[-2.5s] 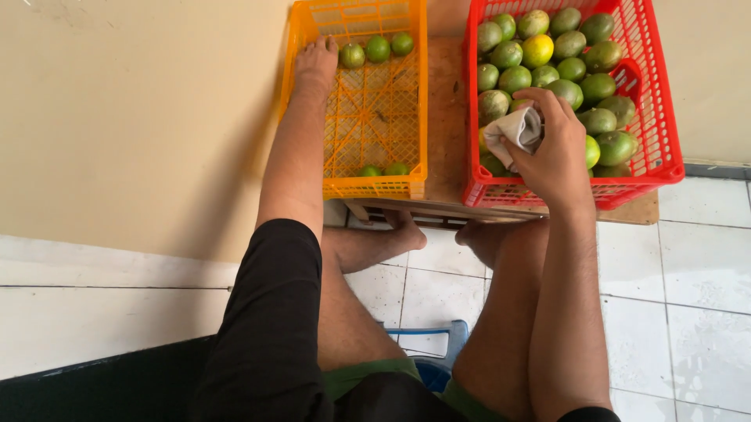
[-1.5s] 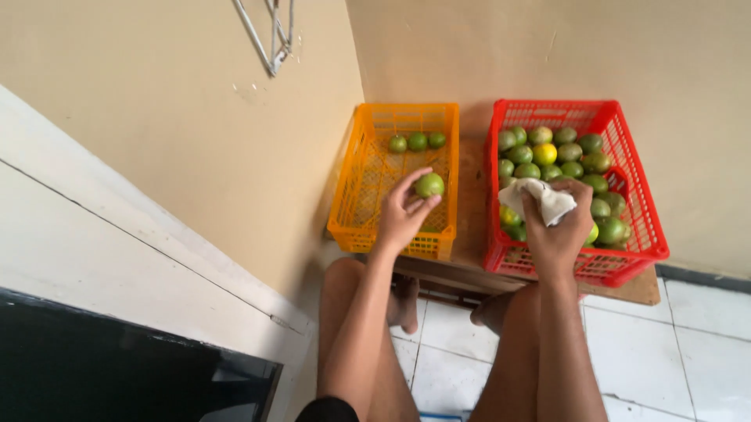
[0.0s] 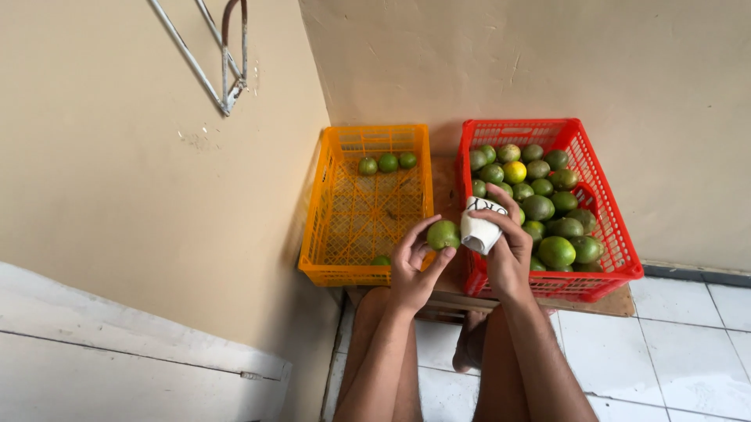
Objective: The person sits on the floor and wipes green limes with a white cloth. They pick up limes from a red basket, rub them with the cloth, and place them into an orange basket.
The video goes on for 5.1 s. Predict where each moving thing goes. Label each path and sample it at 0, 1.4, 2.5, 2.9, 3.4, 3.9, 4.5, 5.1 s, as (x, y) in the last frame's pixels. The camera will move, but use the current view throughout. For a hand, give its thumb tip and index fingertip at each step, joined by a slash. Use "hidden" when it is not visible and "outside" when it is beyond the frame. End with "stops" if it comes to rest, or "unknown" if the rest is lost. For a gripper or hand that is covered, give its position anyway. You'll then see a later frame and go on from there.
white printed cloth: (482, 224) (476, 230) (483, 243) (487, 240) (486, 238) (485, 240) (470, 230) (468, 243)
green lime: (442, 236) (445, 240) (446, 246) (449, 248) (461, 253) (457, 255) (468, 255) (469, 258)
left hand: (455, 250)/(441, 216) (454, 259)/(436, 226) (454, 261)/(441, 225) (457, 263)/(444, 227) (466, 266)/(457, 237) (465, 270)/(453, 243) (469, 268)/(475, 241) (473, 273)/(461, 243)
right hand: (489, 222)/(470, 216) (460, 240)/(469, 204) (483, 241)/(485, 217) (468, 240)/(477, 222) (464, 249)/(462, 231) (455, 258)/(455, 247) (478, 234)/(459, 216) (485, 235)/(453, 225)

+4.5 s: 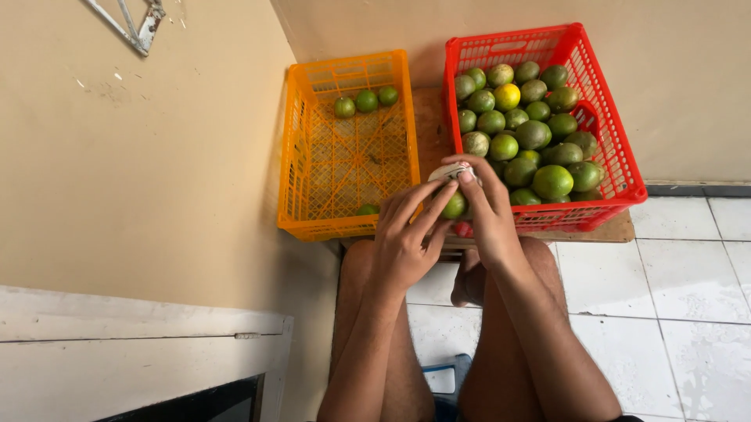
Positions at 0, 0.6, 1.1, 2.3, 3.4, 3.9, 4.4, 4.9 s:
white printed cloth: (453, 175) (452, 189) (472, 192) (465, 181) (467, 202) (479, 190) (470, 175) (484, 181)
green lime: (452, 203) (452, 205) hidden (459, 210) (444, 196) (450, 197) (449, 197) (466, 194)
left hand: (454, 216)/(457, 187) (456, 222)/(440, 190) (450, 211)/(437, 184) (461, 224)/(448, 199) (456, 211)/(439, 180) (458, 216)/(437, 186) (472, 220)/(431, 185) (467, 214)/(450, 176)
right hand: (461, 178)/(441, 160) (469, 179)/(435, 170) (441, 217)/(438, 205) (478, 194)/(458, 161) (435, 231)/(435, 208) (460, 217)/(457, 183) (473, 198)/(458, 163) (462, 192)/(477, 155)

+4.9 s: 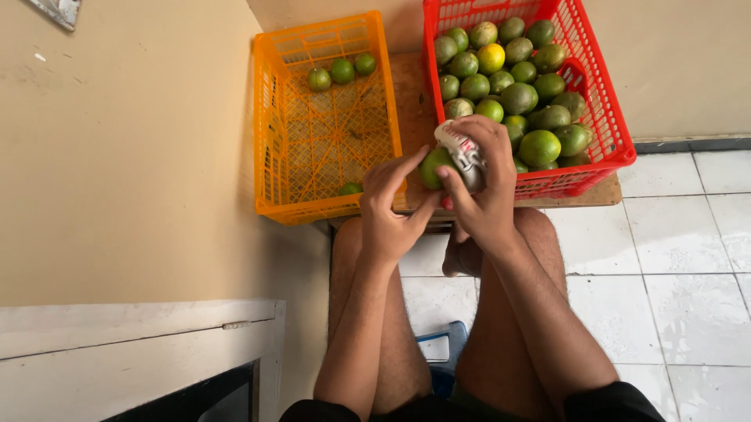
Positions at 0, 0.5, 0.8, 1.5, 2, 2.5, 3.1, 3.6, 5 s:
white printed cloth: (461, 152) (448, 150) (450, 152) (452, 145) (447, 164) (499, 141) (589, 131) (569, 133) (446, 169)
green lime: (438, 169) (431, 172) (430, 178) (439, 172) (446, 173) (452, 175) (499, 158) (490, 150) (490, 150)
left hand: (447, 189)/(425, 150) (438, 188)/(410, 149) (435, 199)/(419, 160) (447, 193)/(416, 160) (440, 186)/(427, 163) (463, 199)/(430, 155) (495, 173)/(487, 130) (330, 102)/(321, 69) (427, 187)/(419, 153)
right hand: (438, 166)/(453, 124) (411, 189)/(434, 131) (419, 199)/(426, 143) (482, 149)/(447, 124) (420, 190)/(416, 174) (510, 131)/(498, 111) (600, 125)/(600, 101) (570, 124)/(571, 103) (416, 198)/(413, 182)

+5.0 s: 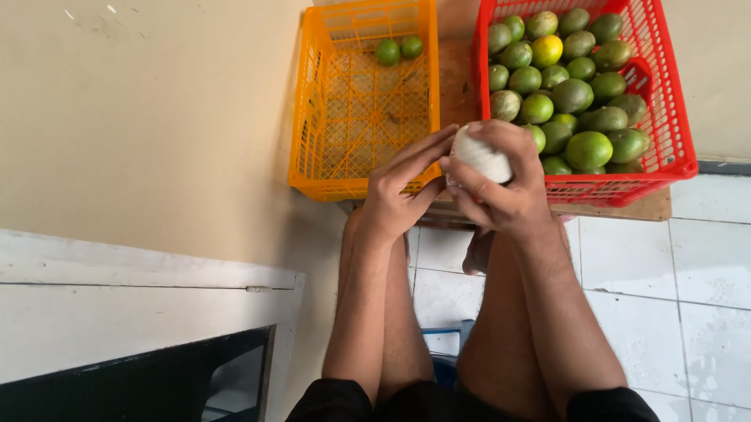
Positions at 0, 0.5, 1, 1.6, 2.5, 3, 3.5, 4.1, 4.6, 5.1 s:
white printed cloth: (480, 154) (467, 134) (484, 137) (481, 144) (500, 155) (501, 157) (499, 155) (505, 155) (496, 158) (504, 151)
green lime: hidden (446, 149) (457, 158) (447, 138) (483, 175) hidden hidden hidden (475, 151) (490, 162)
left hand: (458, 171)/(455, 135) (456, 173)/(435, 128) (460, 176)/(448, 140) (446, 161)/(431, 130) (477, 190)/(478, 163) (475, 178)/(475, 155) (478, 173)/(470, 143) (482, 176)/(475, 147) (473, 181)/(457, 146) (486, 190)/(476, 153)
right hand: (446, 181)/(445, 164) (486, 132)/(469, 105) (480, 147)/(461, 123) (455, 164)/(451, 146) (493, 158)/(483, 129) (474, 171)/(469, 145) (471, 170)/(462, 151) (477, 174)/(469, 152) (500, 148)/(479, 130) (507, 154)/(481, 129)

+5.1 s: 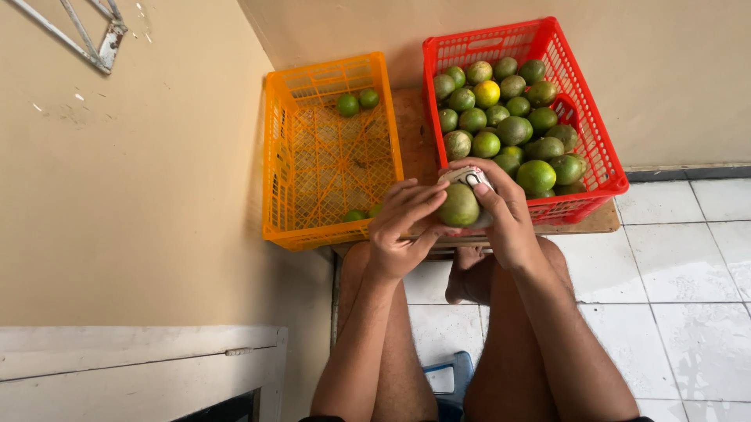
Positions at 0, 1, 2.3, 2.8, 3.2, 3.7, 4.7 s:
white printed cloth: (472, 188) (474, 192) (459, 203) (483, 200) (470, 175) (492, 184) (464, 203)
left hand: (461, 224)/(446, 193) (462, 222)/(440, 186) (455, 215)/(444, 187) (461, 224)/(452, 194) (472, 219)/(460, 184) (471, 226)/(452, 187) (445, 208)/(426, 189)
right hand: (475, 190)/(448, 169) (478, 188)/(451, 173) (426, 223)/(421, 212) (456, 219)/(454, 200) (491, 172)/(471, 155) (483, 210)/(465, 176) (427, 229)/(428, 220)

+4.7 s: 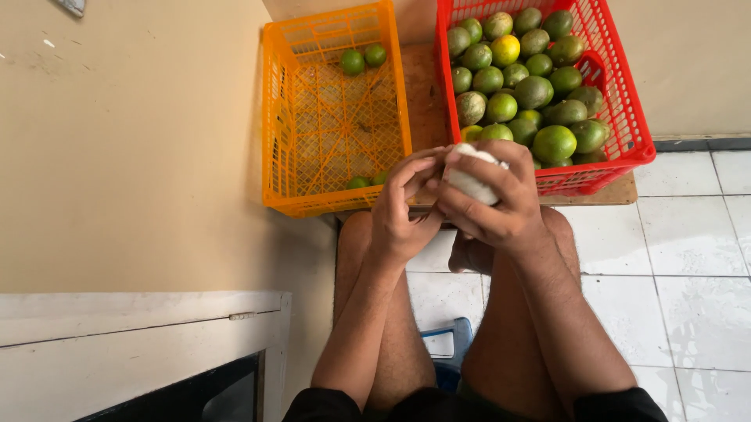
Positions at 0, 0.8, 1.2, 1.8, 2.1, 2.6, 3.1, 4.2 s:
white printed cloth: (474, 175) (503, 193) (505, 168) (452, 146) (472, 166) (483, 146) (513, 168) (569, 120)
green lime: hidden (479, 169) (482, 183) (444, 171) (443, 180) (465, 168) hidden (529, 105)
left hand: (454, 179)/(434, 158) (476, 196)/(450, 188) (497, 213)/(476, 175) (463, 193)/(444, 151) (454, 203)/(433, 149) (479, 191)/(459, 145) (496, 184)/(493, 148) (510, 83)/(496, 72)
right hand: (434, 202)/(435, 192) (453, 218)/(465, 202) (537, 164)/(503, 130) (476, 143)/(437, 128) (452, 175)/(436, 161) (507, 128)/(474, 130) (471, 187)/(476, 165) (553, 116)/(555, 96)

